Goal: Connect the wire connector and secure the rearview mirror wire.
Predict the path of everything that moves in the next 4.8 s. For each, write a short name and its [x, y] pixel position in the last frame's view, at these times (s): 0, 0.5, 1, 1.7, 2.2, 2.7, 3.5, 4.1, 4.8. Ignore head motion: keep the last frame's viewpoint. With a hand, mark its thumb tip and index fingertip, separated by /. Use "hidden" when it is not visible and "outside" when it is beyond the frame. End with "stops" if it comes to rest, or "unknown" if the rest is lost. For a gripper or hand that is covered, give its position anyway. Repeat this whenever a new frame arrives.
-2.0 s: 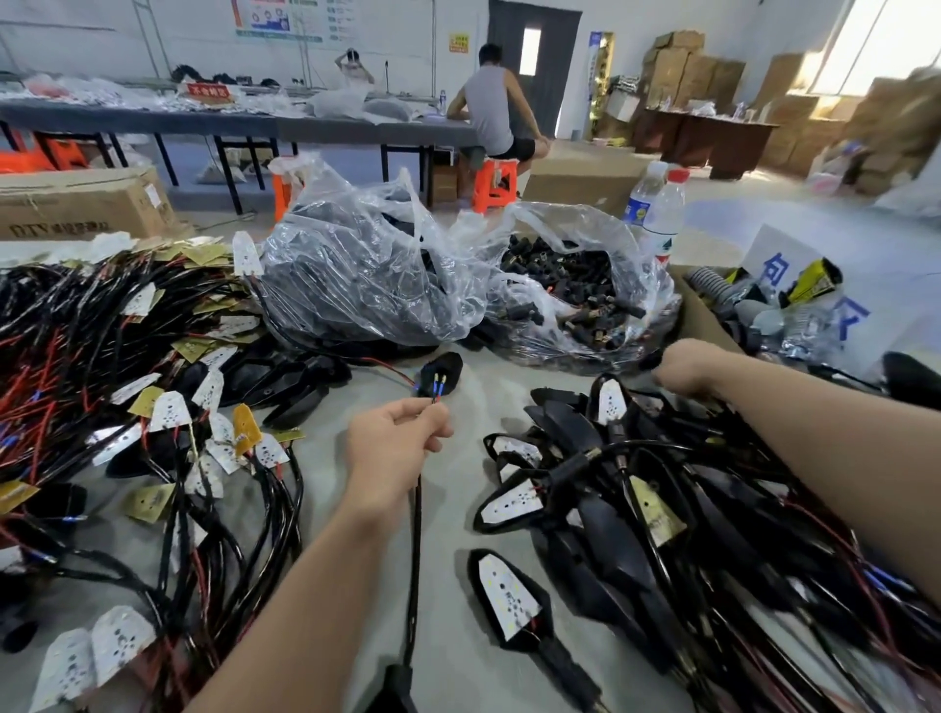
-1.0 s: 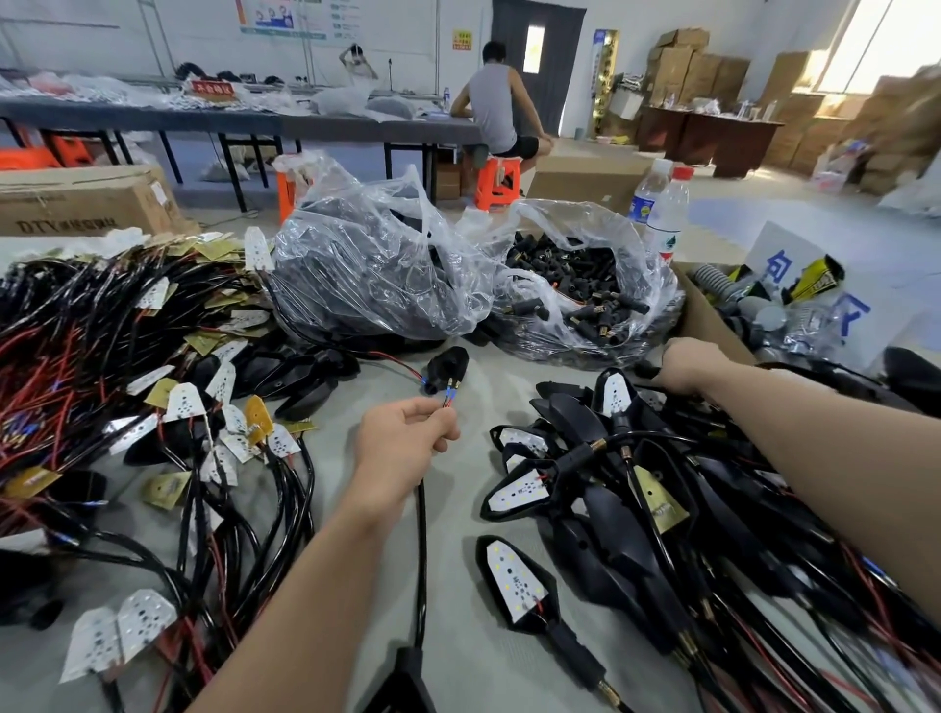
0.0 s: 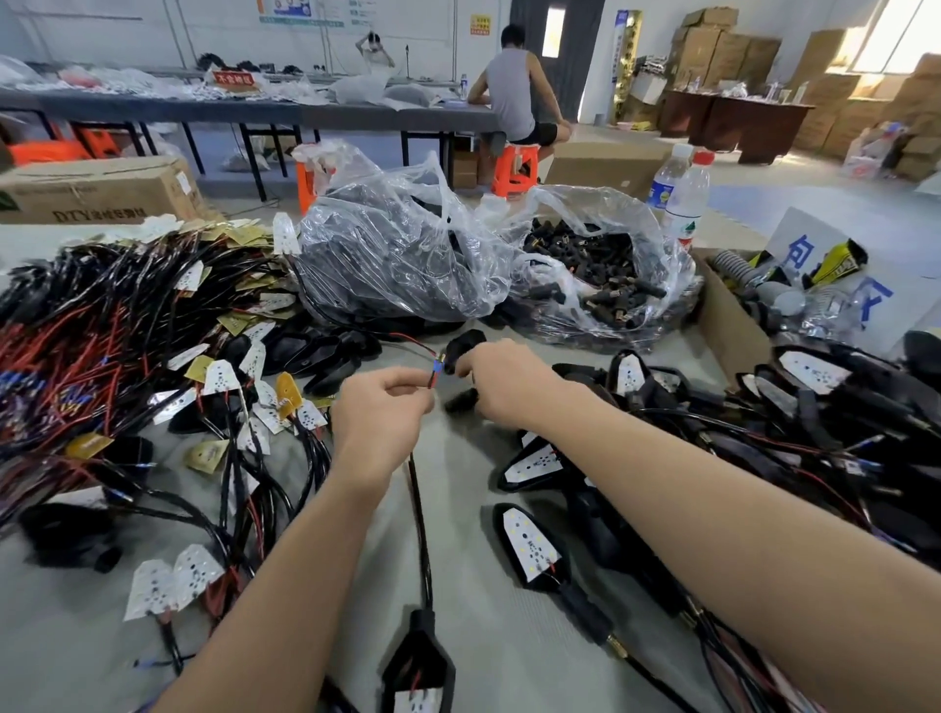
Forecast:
black mirror housing with white board and wire: [419, 672] [435, 679] [436, 681] [436, 678] [434, 676] [435, 674] [436, 675] [413, 694] [439, 680]
black connector stem with brass tip: [462, 400] [431, 379] [454, 374] [450, 384] [440, 390] [440, 392] [442, 404] [432, 468] [386, 418]
left hand: [429, 397]/[440, 370] [403, 415]/[405, 405] [397, 407]/[395, 402] [397, 415]/[409, 402] [426, 417]/[410, 383] [434, 431]/[427, 419] [446, 425]/[442, 410] [452, 430]/[456, 421] [367, 390]/[382, 385]
right hand: [493, 394]/[465, 379] [448, 379]/[445, 372] [462, 373]/[464, 363] [460, 386]/[455, 361] [445, 394]/[437, 373] [433, 405]/[431, 389] [452, 376]/[426, 392] [422, 377]/[435, 406] [439, 374]/[413, 375]

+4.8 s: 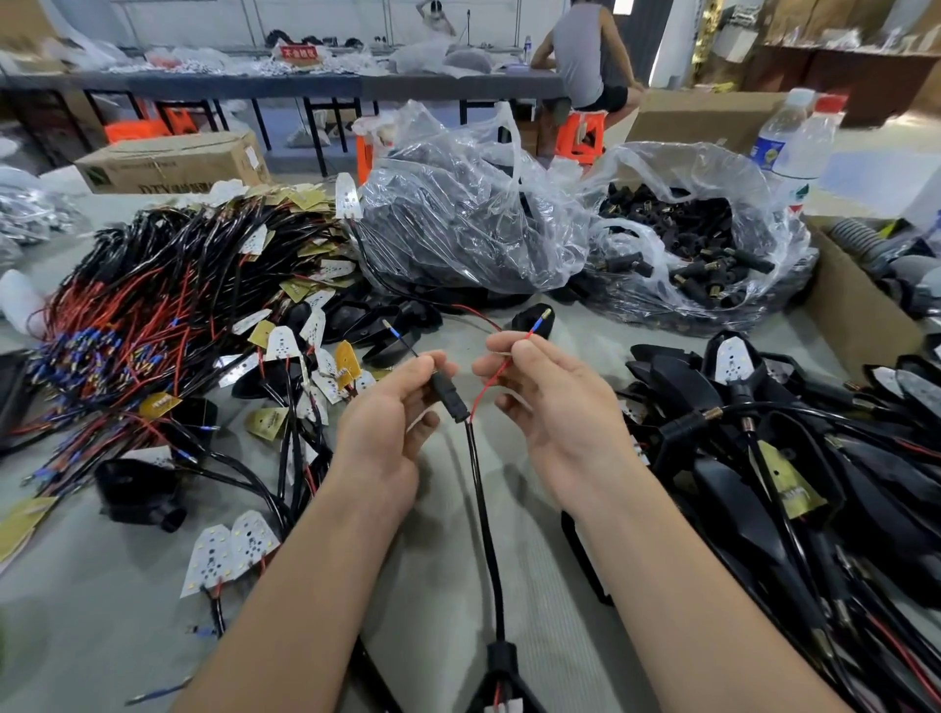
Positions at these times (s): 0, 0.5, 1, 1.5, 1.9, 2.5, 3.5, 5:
black mirror housing with white board and wire: [503, 689] [492, 686] [490, 675] [472, 655] [473, 656] [466, 656] [470, 680] [451, 484]
black connector stem with brass tip: [448, 395] [429, 374] [442, 377] [438, 371] [428, 368] [442, 376] [440, 369] [621, 328]
left hand: [429, 364]/[446, 360] [403, 354]/[404, 348] [413, 354]/[411, 348] [408, 352]/[410, 348] [397, 351]/[404, 347] [416, 355]/[423, 348] [411, 347]/[419, 331] [493, 471]/[517, 404]
right hand: [510, 350]/[483, 350] [481, 390]/[463, 379] [488, 395]/[476, 397] [474, 381]/[466, 384] [477, 369]/[471, 385] [461, 391]/[468, 406] [459, 398]/[451, 390] [583, 336]/[578, 349]

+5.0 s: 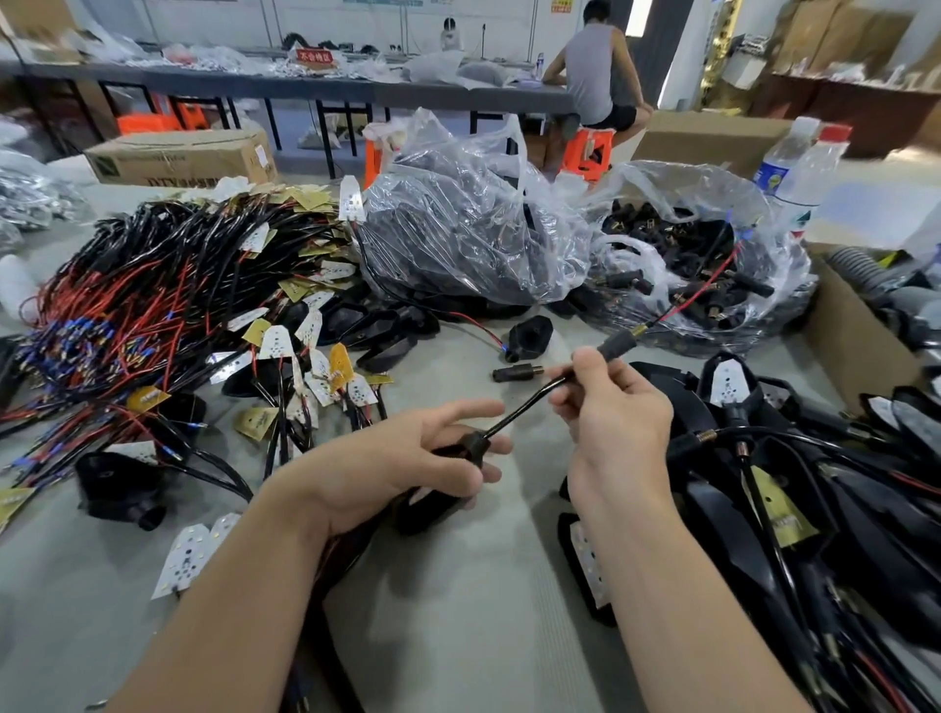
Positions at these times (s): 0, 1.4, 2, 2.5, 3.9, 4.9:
black mirror housing with white board and wire: [437, 495] [446, 418] [445, 428] [456, 430] [471, 326] [640, 387]
black connector stem with brass tip: [616, 345] [519, 372] [511, 380] [509, 387] [562, 325] [694, 423]
left hand: [480, 484]/[508, 417] [476, 425]/[487, 397] [473, 426]/[485, 406] [474, 417]/[492, 397] [429, 305]/[478, 331] [561, 459]/[582, 415]
right hand: [578, 352]/[572, 364] [530, 371]/[517, 350] [521, 376]/[510, 367] [520, 378]/[514, 372] [636, 310]/[624, 322] [584, 511]/[565, 448]

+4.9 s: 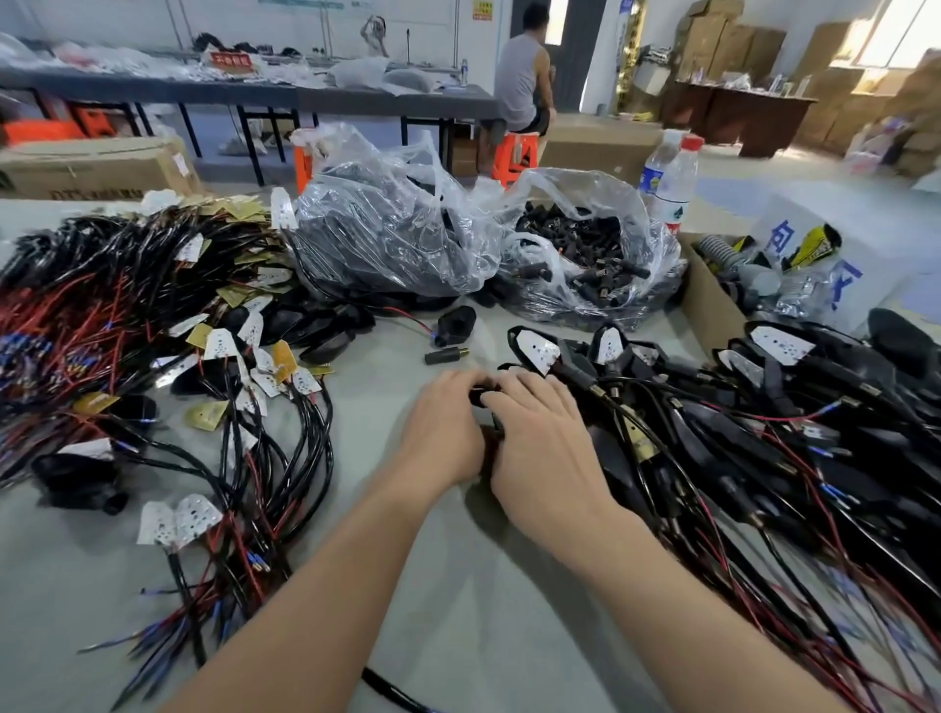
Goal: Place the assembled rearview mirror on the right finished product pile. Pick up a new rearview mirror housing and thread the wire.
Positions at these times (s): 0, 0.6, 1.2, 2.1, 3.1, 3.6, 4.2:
white LED board with black and red cable: hidden hidden [385, 276] [542, 282] [487, 313] [540, 278] [540, 308]
black mirror housing shell: hidden hidden hidden [353, 351] [377, 345] [392, 395] [392, 376]
left hand: [482, 418]/[498, 381] [342, 414]/[320, 404] [343, 343]/[329, 324] [350, 360]/[324, 333] [388, 357]/[403, 343] [395, 379]/[408, 400] [396, 368]/[403, 368]
right hand: [497, 451]/[483, 406] [366, 417]/[361, 407] [338, 412]/[322, 414] [437, 354]/[433, 358] [405, 375]/[398, 393] [470, 338]/[462, 337] [451, 338]/[450, 341]

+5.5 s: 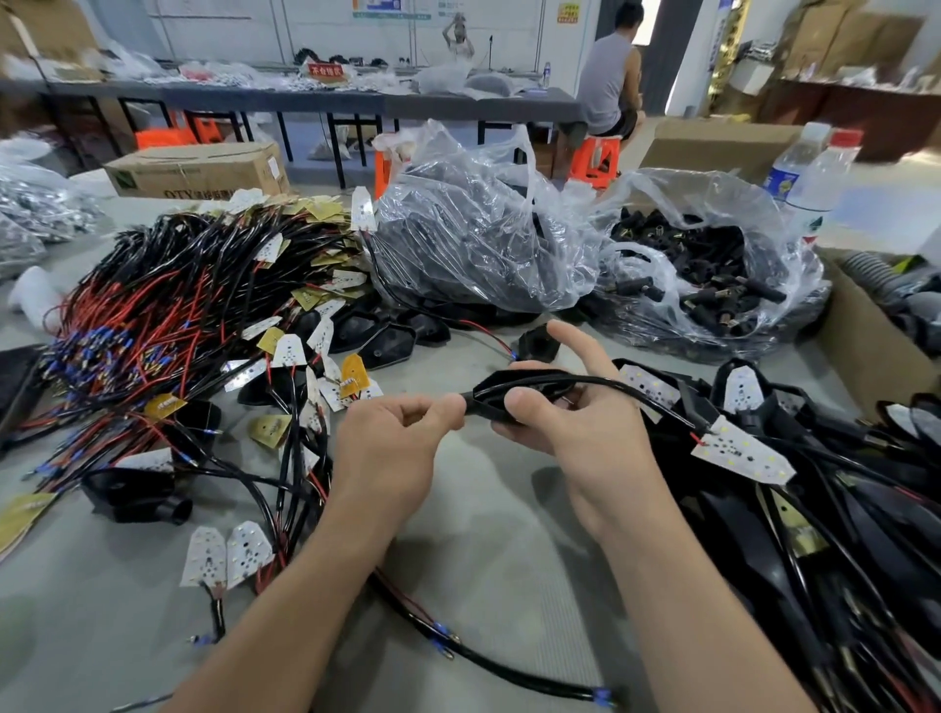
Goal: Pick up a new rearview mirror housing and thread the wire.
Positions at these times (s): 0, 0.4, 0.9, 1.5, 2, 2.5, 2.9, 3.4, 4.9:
white LED board with black and red cable: [743, 451] [711, 452] [732, 415] [747, 411] [691, 394] [681, 313] [544, 335] [469, 377] [517, 383]
black mirror housing shell: [518, 394] [500, 387] [513, 424] [519, 394] [524, 354] [620, 339] [535, 398] [470, 452] [515, 381]
left hand: [460, 392]/[462, 418] [457, 412]/[408, 438] [454, 394]/[478, 393] [470, 411]/[484, 403] [423, 382]/[437, 398] [484, 482]/[477, 499] [514, 419]/[534, 487] [452, 409]/[471, 390] [499, 446]/[516, 432]
right hand: [503, 402]/[544, 327] [529, 358]/[544, 336] [548, 358]/[526, 363] [541, 372]/[554, 328] [536, 361]/[546, 333] [646, 334]/[621, 321] [545, 360]/[519, 369] [474, 407]/[465, 405] [528, 377]/[539, 355]

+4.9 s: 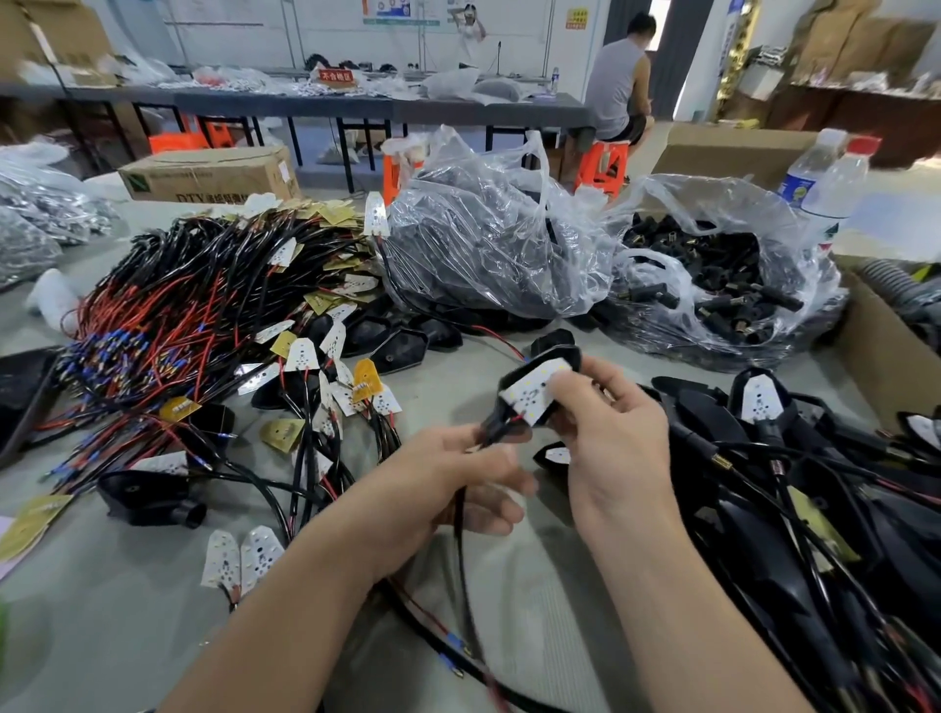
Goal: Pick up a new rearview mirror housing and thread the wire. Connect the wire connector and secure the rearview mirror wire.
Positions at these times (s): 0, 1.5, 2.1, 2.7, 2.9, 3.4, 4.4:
white LED board with black and red cable: [534, 390] [471, 558] [508, 690] outside outside [510, 680] [520, 692]
black mirror housing shell: [532, 388] [472, 543] [514, 667] [517, 697] [521, 694] [510, 667] [515, 675]
black connector stem with brass tip: hidden hidden hidden hidden hidden [728, 309] [625, 352]
left hand: [517, 453]/[533, 439] [351, 379]/[364, 349] [404, 371]/[423, 362] [497, 396]/[495, 392] [533, 390]/[537, 382] [529, 394]/[541, 391] [505, 415]/[515, 399]
right hand: [545, 384]/[557, 361] [490, 472]/[503, 456] [498, 426]/[477, 430] [519, 409]/[508, 438] [544, 411]/[533, 434] [749, 326]/[737, 310] [630, 323]/[623, 335]

